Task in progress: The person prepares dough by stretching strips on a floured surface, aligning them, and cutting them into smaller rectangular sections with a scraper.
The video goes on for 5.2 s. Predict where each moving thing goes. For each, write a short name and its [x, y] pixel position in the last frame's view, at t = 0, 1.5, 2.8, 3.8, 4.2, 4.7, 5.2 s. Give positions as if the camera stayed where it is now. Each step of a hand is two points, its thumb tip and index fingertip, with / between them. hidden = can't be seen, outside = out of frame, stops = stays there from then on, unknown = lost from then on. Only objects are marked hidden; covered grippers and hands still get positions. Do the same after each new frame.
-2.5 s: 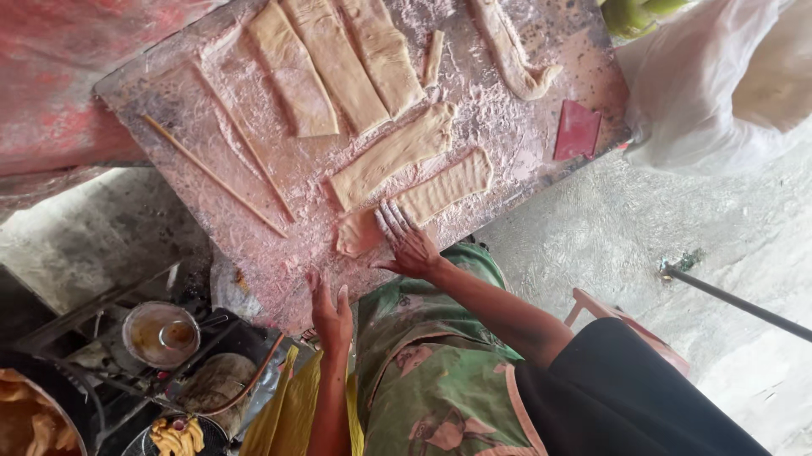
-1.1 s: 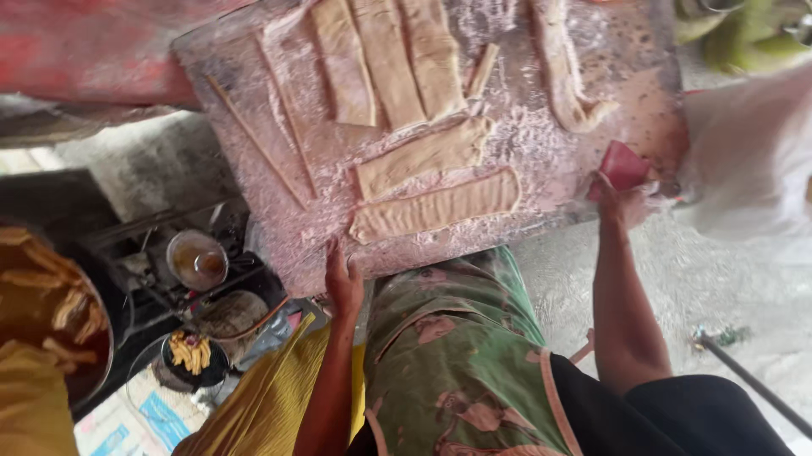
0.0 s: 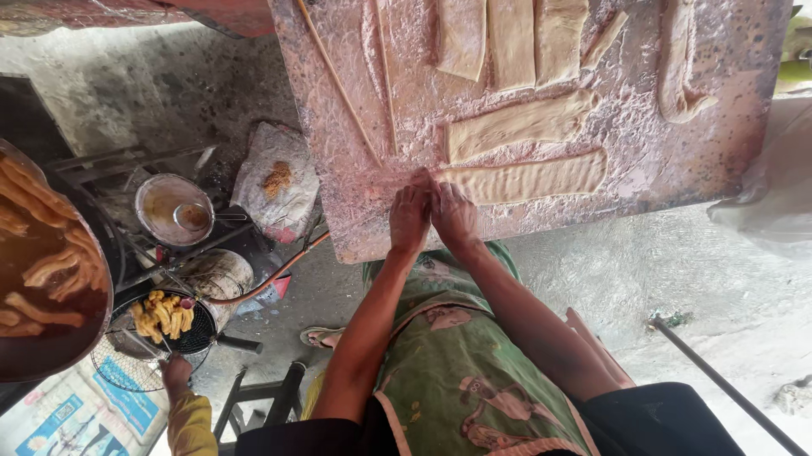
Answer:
red plastic dough scraper: [429, 187] [519, 215] [454, 179] [510, 183] [511, 175] [525, 173] [535, 178]
left hand: [429, 204]/[426, 191] [451, 144]/[433, 144] [395, 201]/[390, 199] [400, 205]/[400, 202] stops
right hand: [433, 190]/[438, 184] [510, 213]/[521, 213] [464, 183]/[467, 177] [502, 187]/[516, 173] [506, 179]/[514, 169] [512, 179]/[512, 162] [525, 181]/[534, 172]

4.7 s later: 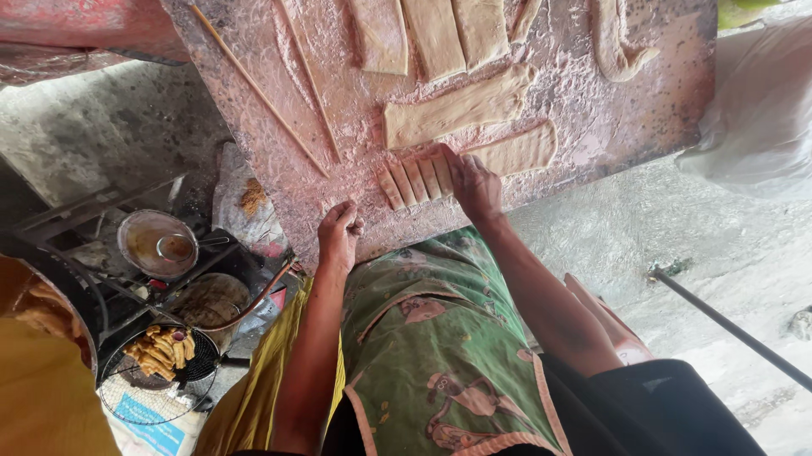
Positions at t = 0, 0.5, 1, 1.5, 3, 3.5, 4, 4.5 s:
red plastic dough scraper: [450, 165] [463, 169] [480, 162] [478, 158] [517, 149] [519, 149] [512, 131] [533, 139]
right hand: [451, 170]/[449, 153] [465, 170]/[474, 160] [481, 164]/[495, 148] [481, 156]/[487, 149] [519, 150]/[528, 143] [523, 145]/[534, 132] [518, 135]/[524, 128] [535, 139]/[547, 126]

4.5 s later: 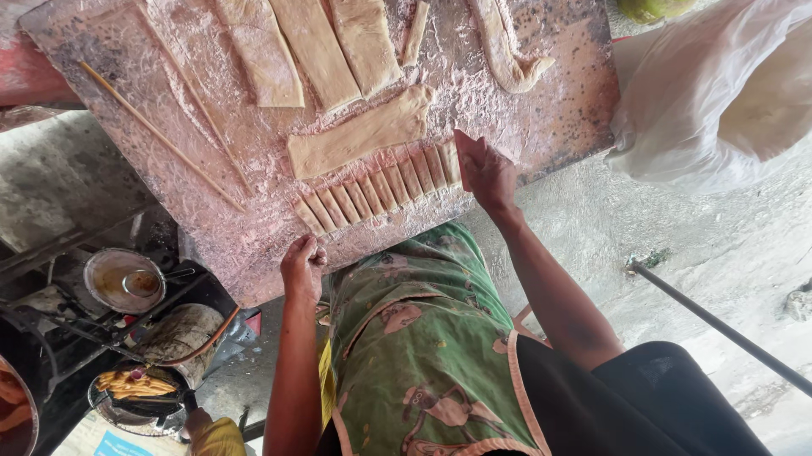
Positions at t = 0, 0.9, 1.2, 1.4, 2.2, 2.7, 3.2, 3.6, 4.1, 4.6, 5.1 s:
red plastic dough scraper: [466, 157] [472, 189] [496, 187] [490, 171] [539, 118] [565, 101] stops
small cut dough piece: [450, 162] [450, 162] [450, 162] [450, 162] [450, 162] [450, 162] [450, 162] [454, 135] [470, 180] [378, 223] [355, 216]
left hand: [312, 241]/[312, 238] [313, 243]/[314, 239] [314, 242]/[315, 238] [316, 242]/[316, 238] [434, 179]/[432, 169] [492, 121]/[494, 96] [772, 136]/[800, 100] [484, 193]/[481, 194] [464, 182]/[472, 176] [372, 240]/[364, 228] [362, 230]/[360, 230]
right hand: [467, 156]/[478, 142] [474, 187]/[473, 179] [496, 180]/[504, 172] [488, 170]/[494, 171] [551, 116]/[580, 112] [606, 178]/[616, 163] [661, 181]/[657, 175] [484, 129]/[476, 120] [472, 188]/[467, 177] [374, 223]/[368, 216] [345, 213]/[337, 203]

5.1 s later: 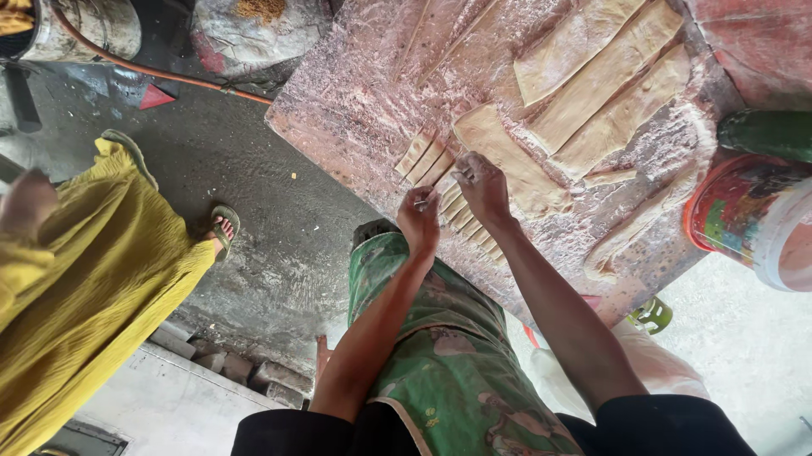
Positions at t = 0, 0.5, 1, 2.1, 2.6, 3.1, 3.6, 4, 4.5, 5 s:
small cut dough piece: [517, 247] [517, 247] [507, 256] [463, 204] stops
small cut dough piece: hidden [472, 196] [472, 196] hidden [462, 241] [534, 245] [527, 246] hidden hidden hidden
small cut dough piece: hidden hidden hidden hidden hidden hidden hidden [501, 245] [491, 213] [488, 217]
left hand: [435, 194]/[432, 191] [441, 213]/[436, 212] [508, 259]/[508, 262] [448, 219]/[441, 213] [454, 245]/[453, 240] [514, 250]/[510, 245] [500, 255]/[497, 248] [491, 249]/[493, 254] [480, 227]/[480, 222] [469, 234]/[464, 226]
right hand: [455, 174]/[462, 163] [555, 238]/[557, 229] [523, 263]/[523, 254] [480, 188]/[482, 180] [474, 257]/[477, 245] [537, 240]/[539, 230] [533, 236]/[536, 226] [510, 248]/[515, 247] [503, 215]/[504, 208] [514, 210]/[515, 202]

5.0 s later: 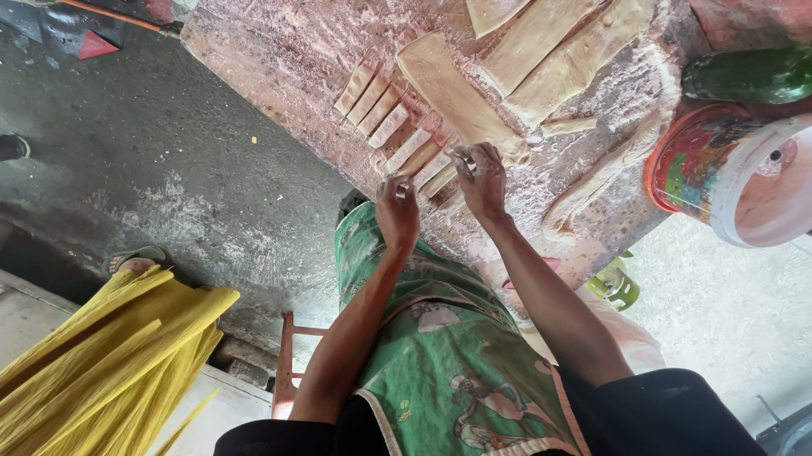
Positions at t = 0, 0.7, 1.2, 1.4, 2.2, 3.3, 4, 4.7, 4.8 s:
small cut dough piece: hidden hidden [420, 205] [441, 213] [442, 185] [459, 192] stops
small cut dough piece: [378, 111] [378, 111] [378, 111] [378, 111] [378, 111] [387, 121] [372, 90] [382, 97] [382, 97]
small cut dough piece: [367, 100] [367, 100] [367, 100] [367, 100] [367, 100] [367, 100] [367, 100] [384, 113] [387, 133]
left hand: [412, 186]/[407, 178] [417, 201]/[414, 188] [408, 212]/[414, 212] [438, 211]/[439, 208] [423, 196]/[419, 194] [373, 132]/[376, 139] [360, 105]/[354, 97] [368, 123]/[373, 129] [391, 123]/[391, 126]
right hand: [459, 161]/[460, 151] [438, 155]/[443, 146] [430, 213]/[429, 201] [454, 203]/[453, 196] [461, 172]/[465, 162] [391, 123]/[399, 118] [379, 75]/[384, 68] [389, 118]/[395, 108] [395, 149]/[401, 137]

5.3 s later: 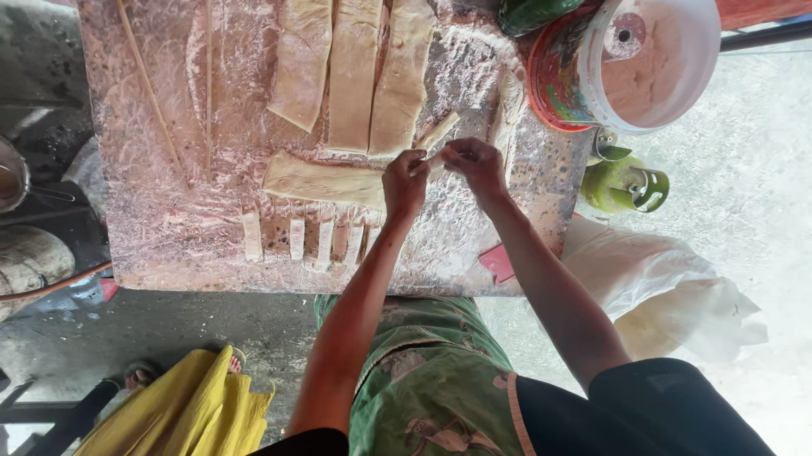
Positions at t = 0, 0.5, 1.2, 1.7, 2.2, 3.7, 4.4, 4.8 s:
floury wooden stick: [209, 89] [209, 89] [209, 89] [209, 89] [209, 89] [267, 238] [273, 237] [281, 244]
small cut dough piece: [433, 162] [448, 125] [343, 202] [162, 297] [116, 280] stops
narrow dough offcut: [438, 130] [442, 128] [360, 195] [183, 287] [118, 282] stops
left hand: [426, 162]/[422, 149] [431, 141]/[423, 129] [358, 203]/[346, 201] [222, 277]/[213, 278] [218, 297]/[209, 292] [245, 300]/[250, 300] [233, 301]/[239, 311] [255, 305]/[260, 311]
right hand: [447, 154]/[448, 146] [454, 119]/[458, 111] [380, 169]/[382, 155] [227, 243]/[225, 230] [214, 166]/[226, 164] [237, 192]/[241, 193] [256, 179]/[264, 181] [245, 196]/[256, 200]

